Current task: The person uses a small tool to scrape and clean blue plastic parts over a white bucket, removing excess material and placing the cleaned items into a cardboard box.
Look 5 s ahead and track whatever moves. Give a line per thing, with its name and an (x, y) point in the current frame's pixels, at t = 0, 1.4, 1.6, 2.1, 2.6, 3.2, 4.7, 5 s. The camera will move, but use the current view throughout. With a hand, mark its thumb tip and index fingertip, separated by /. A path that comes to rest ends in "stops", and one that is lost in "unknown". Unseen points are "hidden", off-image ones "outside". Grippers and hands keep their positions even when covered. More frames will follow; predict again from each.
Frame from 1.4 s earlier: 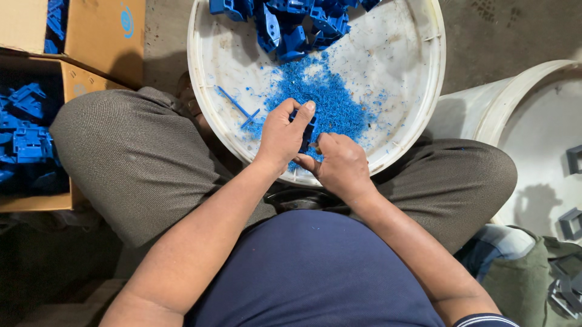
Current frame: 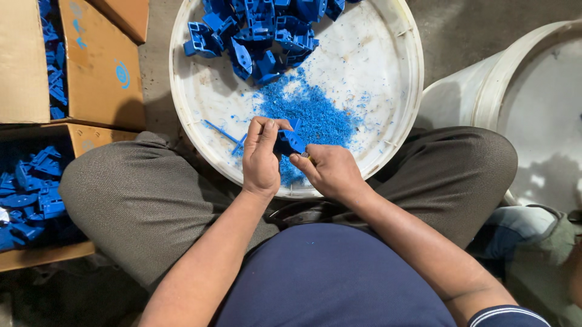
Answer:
blue plastic housing part: (288, 142) (287, 148) (287, 149) (290, 148) (289, 149) (294, 156) (308, 151) (303, 150)
yellow utility knife: (312, 160) (312, 150) (310, 153) (310, 152) (316, 152) (349, 148) hidden hidden
left hand: (268, 121)/(276, 130) (279, 116)/(279, 137) (280, 117)/(281, 136) (284, 119)/(281, 138) (285, 117)/(282, 137) (295, 125)/(287, 142) (300, 124)/(306, 131) (299, 128)/(299, 128)
right hand: (292, 158)/(309, 164) (290, 170)/(306, 150) (289, 170)/(307, 155) (292, 169)/(306, 151) (292, 171)/(308, 151) (289, 182)/(315, 170) (326, 146)/(317, 140) (325, 147)/(317, 139)

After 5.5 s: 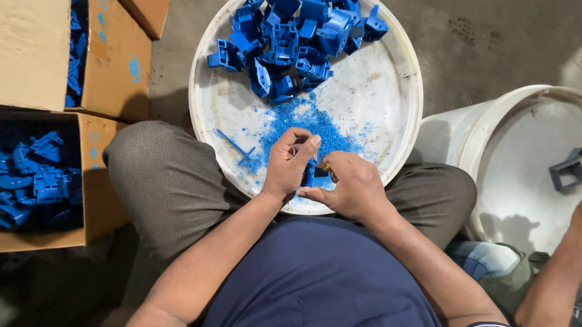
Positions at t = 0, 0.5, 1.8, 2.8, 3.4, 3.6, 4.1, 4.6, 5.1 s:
blue plastic housing part: (307, 172) (310, 172) (320, 151) (279, 142) (288, 143) (285, 141) (286, 142) stops
yellow utility knife: (327, 167) (324, 169) (343, 164) (313, 174) (302, 170) (307, 162) (309, 155) (304, 161) (306, 173)
left hand: (316, 140)/(314, 142) (318, 141)/(315, 142) (312, 137)/(319, 144) (272, 125)/(270, 126) (280, 129)/(272, 134) (277, 127)/(271, 134) (277, 127)/(275, 133) (276, 128)/(273, 132) (275, 134)/(272, 137)
right hand: (300, 195)/(323, 169) (300, 194)/(324, 171) (334, 148)/(335, 152) (323, 187)/(311, 161) (309, 182)/(296, 162) (315, 179)/(305, 154) (318, 173)/(307, 149) (313, 178)/(300, 155) (312, 186)/(301, 164)

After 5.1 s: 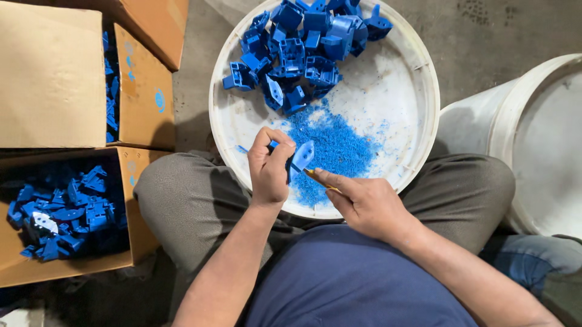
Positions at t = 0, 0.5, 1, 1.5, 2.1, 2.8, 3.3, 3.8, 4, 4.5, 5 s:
blue plastic housing part: (300, 156) (306, 160) (302, 147) (300, 155) (299, 159) (300, 165) (298, 162) (341, 153) (346, 161) (329, 161) (321, 174)
yellow utility knife: (323, 182) (334, 187) (334, 161) (325, 176) (330, 181) (323, 187) (326, 179) (365, 142) (369, 145) (383, 151) (349, 182)
left hand: (289, 146)/(286, 149) (299, 142)/(300, 130) (290, 133)/(293, 132) (291, 139)/(290, 146) (290, 144)/(288, 149) (293, 148)/(288, 153) (290, 146)/(287, 152) (360, 165)/(346, 146) (363, 188)/(352, 152) (345, 179)/(329, 146) (338, 205)/(332, 164)
right hand: (330, 194)/(317, 173) (334, 195)/(322, 173) (339, 180)/(334, 154) (332, 190)/(320, 168) (335, 192)/(322, 171) (328, 200)/(315, 180) (335, 194)/(323, 172) (356, 161)/(355, 158) (364, 160)/(362, 157) (383, 163)/(374, 144) (355, 189)/(347, 175)

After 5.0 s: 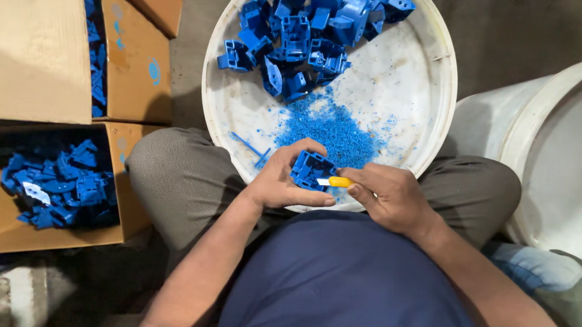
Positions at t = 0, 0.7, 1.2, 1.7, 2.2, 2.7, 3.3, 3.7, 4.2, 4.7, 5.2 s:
blue plastic housing part: (312, 171) (315, 176) (319, 187) (323, 184) (325, 183) (323, 190) stops
yellow utility knife: (341, 182) (333, 185) (335, 195) (337, 188) (338, 181) (347, 193) (344, 193) stops
left hand: (328, 205)/(324, 161) (332, 201)/(329, 165) (343, 212)/(332, 177) (354, 203)/(336, 169) (356, 201)/(331, 168) (348, 212)/(334, 176) (346, 211)/(336, 176) (350, 206)/(335, 174) (342, 202)/(335, 173) (342, 204)/(338, 176) (351, 210)/(335, 176)
right hand: (346, 189)/(340, 174) (336, 190)/(338, 176) (342, 202)/(343, 187) (345, 196)/(343, 183) (349, 189)/(343, 180) (351, 200)/(350, 191) (349, 200)/(350, 191) (349, 194)/(349, 187) (354, 191)/(354, 194) (352, 192)/(355, 196) (348, 198)/(343, 180)

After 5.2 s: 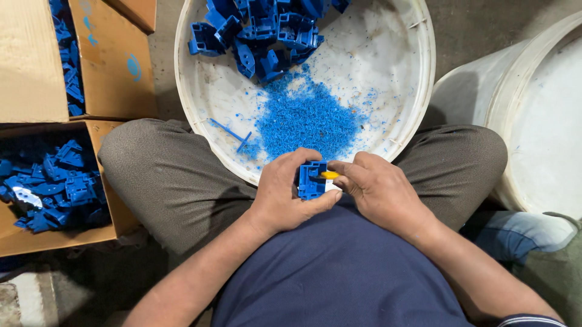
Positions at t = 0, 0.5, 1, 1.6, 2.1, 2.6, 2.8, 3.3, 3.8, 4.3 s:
blue plastic housing part: (312, 180) (314, 175) (317, 177) (310, 168) (312, 173) stops
yellow utility knife: (331, 174) (337, 165) (327, 169) (336, 163) (334, 169) (333, 165) (339, 167) (337, 174) stops
left hand: (338, 195)/(320, 162) (346, 195)/(320, 155) (345, 196)/(321, 155) (338, 183)/(318, 151) (338, 191)/(319, 156) (342, 189)/(320, 150) (341, 189)/(318, 152) (340, 193)/(320, 157) (341, 196)/(323, 160) (340, 195)/(324, 160)
right hand: (337, 183)/(331, 165) (341, 167)/(335, 160) (336, 169)/(336, 174) (338, 168)/(333, 168) (338, 174)/(333, 163) (337, 169)/(334, 160) (341, 171)/(339, 163) (342, 181)/(341, 165) stops

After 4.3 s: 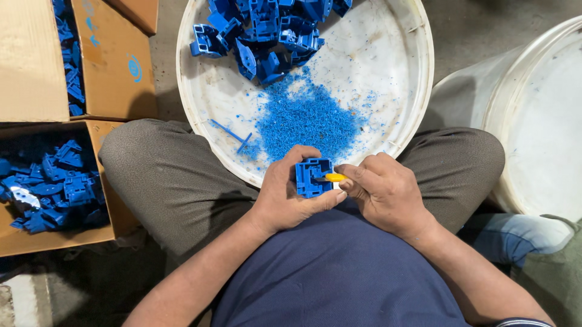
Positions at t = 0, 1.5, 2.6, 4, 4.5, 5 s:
blue plastic housing part: (314, 177) (318, 188) (318, 184) hidden (303, 129) (296, 143)
yellow utility knife: (336, 177) (337, 189) (344, 183) (342, 167) (333, 128) (332, 147)
left hand: (341, 198)/(325, 163) (330, 208)/(331, 175) (336, 201)/(331, 166) unknown
right hand: (340, 183)/(340, 170) (342, 197)/(343, 178) (345, 188)/(350, 183) (341, 170)/(333, 138) (318, 145)/(315, 130) (325, 156)/(317, 141)

